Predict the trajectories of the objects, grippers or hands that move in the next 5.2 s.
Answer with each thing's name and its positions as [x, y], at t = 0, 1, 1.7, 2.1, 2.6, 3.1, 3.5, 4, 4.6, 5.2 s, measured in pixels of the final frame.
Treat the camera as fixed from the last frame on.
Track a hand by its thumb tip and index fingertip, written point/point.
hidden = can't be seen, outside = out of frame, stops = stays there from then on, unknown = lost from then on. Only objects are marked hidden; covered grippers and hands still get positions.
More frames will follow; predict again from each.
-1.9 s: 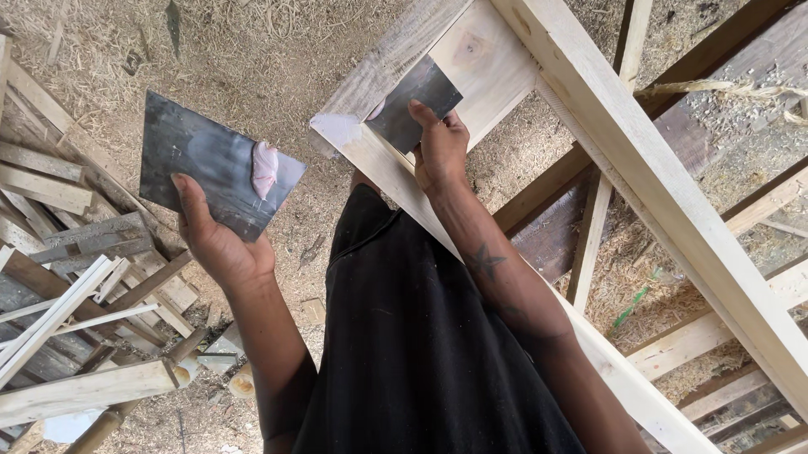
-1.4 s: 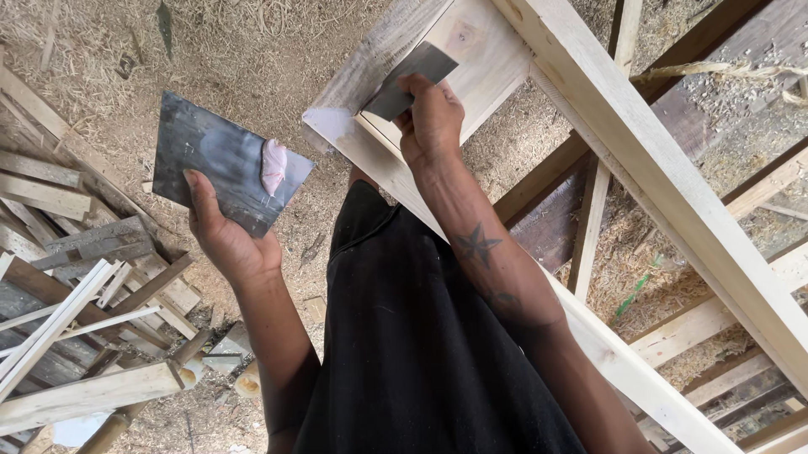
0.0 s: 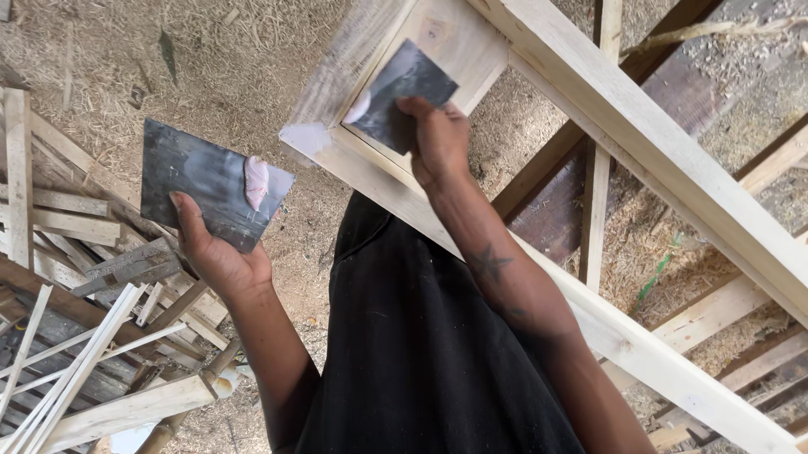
large metal plate with pink putty: [211, 184] [210, 180] [216, 186] [220, 186] [231, 184] [201, 211] [198, 207] [209, 209] [609, 147] [473, 98]
small metal scraper blade: [400, 97] [416, 72] [372, 91] [473, 75] [372, 103] [351, 101] [341, 96] [351, 104] hidden hidden
left hand: [174, 199]/[181, 173] [174, 196]/[180, 169] [186, 201]/[192, 176] [190, 202]/[192, 174] [199, 202]/[207, 174] [173, 227]/[184, 203] [170, 224]/[179, 198] [190, 228]/[202, 204] [596, 155]/[614, 177] [438, 120]/[463, 106]
right hand: [401, 100]/[406, 97] [415, 84]/[416, 79] [369, 94]/[367, 92] [477, 92]/[474, 85] [402, 110]/[366, 100] [371, 122]/[329, 114] [361, 100]/[326, 111] [380, 100]/[338, 100] [451, 71]/[415, 70] [370, 161]/[346, 176]

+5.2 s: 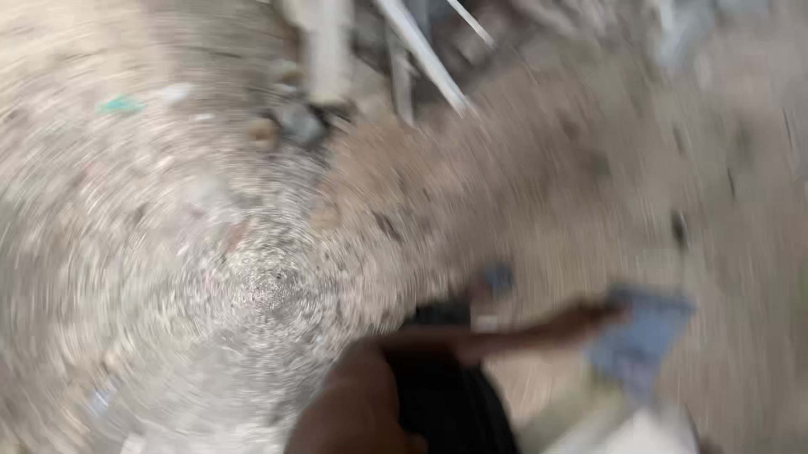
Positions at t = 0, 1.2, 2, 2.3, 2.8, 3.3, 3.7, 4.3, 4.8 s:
large metal plate with pink putty: [638, 337] [563, 181] [532, 179] [541, 175] [518, 174] [525, 179] [541, 169] [557, 202] [594, 220]
small metal scraper blade: hidden [646, 341] [671, 286] [667, 282] [667, 297] [634, 272] [631, 269] [668, 335] [616, 317]
left hand: [617, 317]/[613, 324] [554, 173]/[550, 165] [529, 163]/[521, 154] [537, 164]/[529, 154] [510, 163]/[510, 154] [520, 163]/[517, 157] [538, 156]/[531, 151] [547, 189]/[546, 178] [574, 209]/[586, 213]
right hand: [695, 333]/[674, 316] [662, 364]/[641, 334] [647, 285]/[656, 272] [655, 288]/[653, 269] [668, 313]/[648, 294] [617, 279]/[624, 262] [622, 288]/[614, 261] [658, 338]/[672, 325] [589, 327]/[613, 324]

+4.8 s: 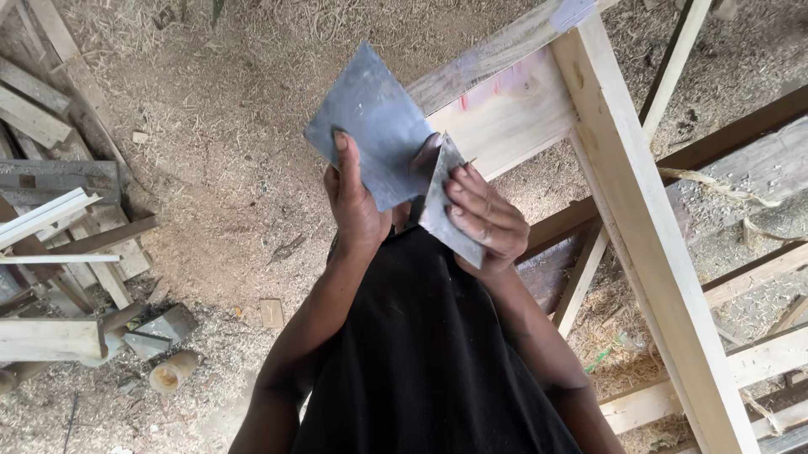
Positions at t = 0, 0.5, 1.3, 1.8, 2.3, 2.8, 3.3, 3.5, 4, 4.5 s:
large metal plate with pink putty: [372, 129] [376, 144] [418, 105] [301, 56] [294, 105] [296, 111] [297, 100] [300, 97] [297, 109] [294, 128]
small metal scraper blade: [452, 199] [481, 169] [547, 190] [558, 116] [562, 72] [544, 74] [507, 87] [491, 111] [534, 80] [501, 95]
left hand: [337, 144]/[368, 125] [331, 157]/[360, 130] [390, 110]/[411, 139] [262, 69]/[269, 51] [258, 101]/[276, 91] [264, 107]/[280, 98] [272, 94]/[273, 82] [279, 94]/[273, 80] [272, 106]/[268, 88] [274, 123]/[262, 115]
right hand: [443, 226]/[451, 209] [494, 176]/[470, 167] [546, 199]/[525, 193] [571, 135]/[568, 108] [571, 101]/[575, 68] [550, 98]/[545, 52] [516, 124]/[504, 83] [487, 124]/[479, 99] [536, 119]/[535, 80] [543, 93]/[547, 68]

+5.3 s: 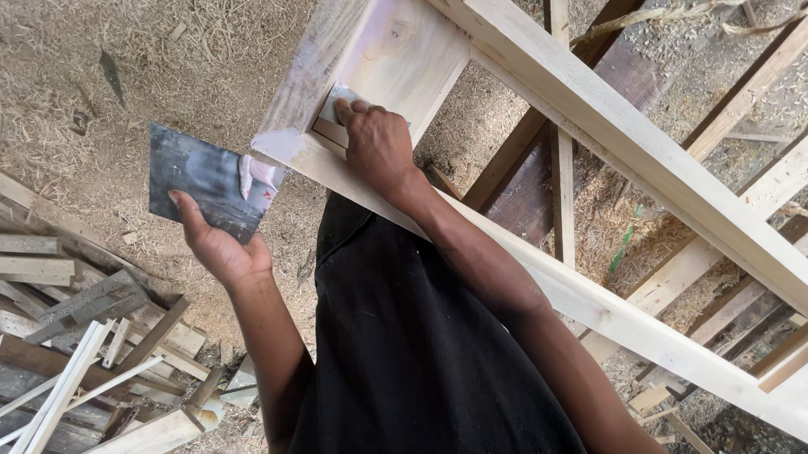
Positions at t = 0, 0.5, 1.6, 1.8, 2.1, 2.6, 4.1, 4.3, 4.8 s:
large metal plate with pink putty: [210, 182] [207, 200] [216, 188] [226, 181] [199, 181] [199, 207] [244, 192] [249, 196] [199, 196]
small metal scraper blade: [341, 108] [365, 116] [403, 190] [382, 185] [384, 202] [366, 97] [363, 182] [362, 184] [390, 149]
left hand: [176, 199]/[177, 181] [173, 219]/[178, 195] [173, 233]/[201, 178] [190, 220]/[231, 174] [155, 224]/[172, 179] [162, 234]/[166, 204] [213, 215]/[256, 220] [222, 217]/[269, 232] [167, 233]/[192, 196]
right hand: [364, 128]/[341, 106] [393, 137]/[359, 107] [396, 211]/[384, 206] [377, 208]/[358, 211] [407, 194]/[365, 202] [382, 106]/[351, 114] [380, 191]/[335, 208] [380, 194]/[334, 210] [426, 144]/[378, 163]

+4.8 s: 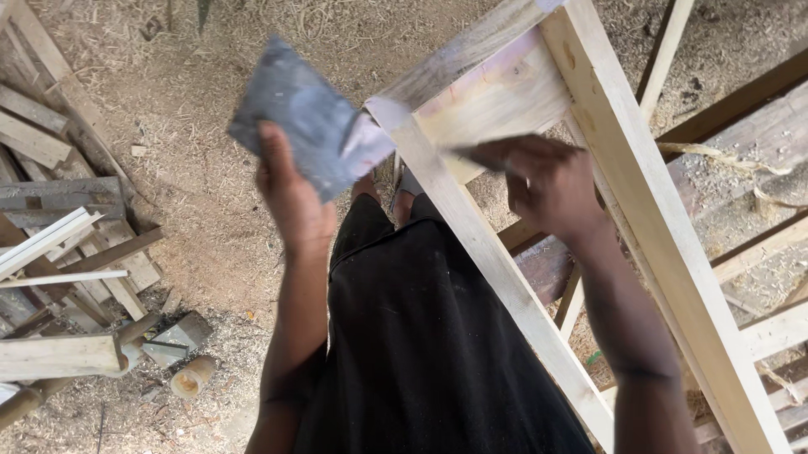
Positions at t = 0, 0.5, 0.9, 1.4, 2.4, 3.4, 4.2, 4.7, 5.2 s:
large metal plate with pink putty: [306, 120] [285, 145] [294, 153] [294, 153] [296, 143] [304, 141] [306, 145] [314, 154] [307, 158]
small metal scraper blade: [490, 154] [475, 98] [474, 97] [476, 112] [449, 114] [460, 103] [454, 108] [514, 101] [516, 70]
left hand: [270, 135]/[292, 119] [247, 153]/[261, 135] [258, 154]/[272, 141] [258, 157]/[270, 143] [264, 143]/[272, 132] [272, 140]/[279, 132] [273, 144]/[279, 135] [281, 154]/[292, 141] [273, 157]/[288, 143]
right hand: [521, 164]/[476, 161] [485, 111]/[456, 107] [469, 122]/[455, 106] [490, 131]/[461, 125] [447, 137]/[423, 124] [454, 130]/[437, 110] [456, 143]/[434, 121] [525, 117]/[493, 98] [532, 95]/[514, 61]

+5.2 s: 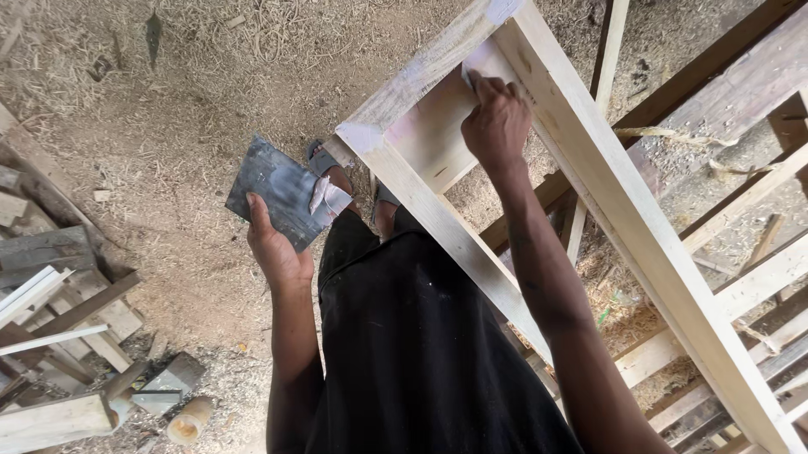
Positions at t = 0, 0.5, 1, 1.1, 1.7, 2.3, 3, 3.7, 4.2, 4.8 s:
large metal plate with pink putty: [284, 193] [282, 179] [290, 182] [287, 187] [321, 171] [346, 186] [323, 169] [333, 181] [348, 181] [367, 174]
small metal scraper blade: [476, 83] [428, 121] [411, 142] [429, 134] [434, 229] [486, 183] [526, 151] [534, 181] [558, 219] [611, 301]
left hand: [249, 198]/[263, 180] [250, 183]/[265, 167] [257, 187]/[273, 172] [251, 192]/[271, 174] [275, 189]/[306, 156] [298, 190]/[328, 166] [282, 168]/[305, 146] [297, 177]/[314, 156] [317, 177]/[331, 157] [339, 162]/[354, 145]
right hand: [494, 105]/[473, 75] [446, 146]/[425, 112] [427, 163]/[408, 132] [449, 154]/[423, 129] [439, 252]/[435, 230] [481, 189]/[479, 193] [538, 160]/[527, 145] [531, 196]/[521, 173] [562, 229]/[554, 213] [615, 309]/[609, 298]

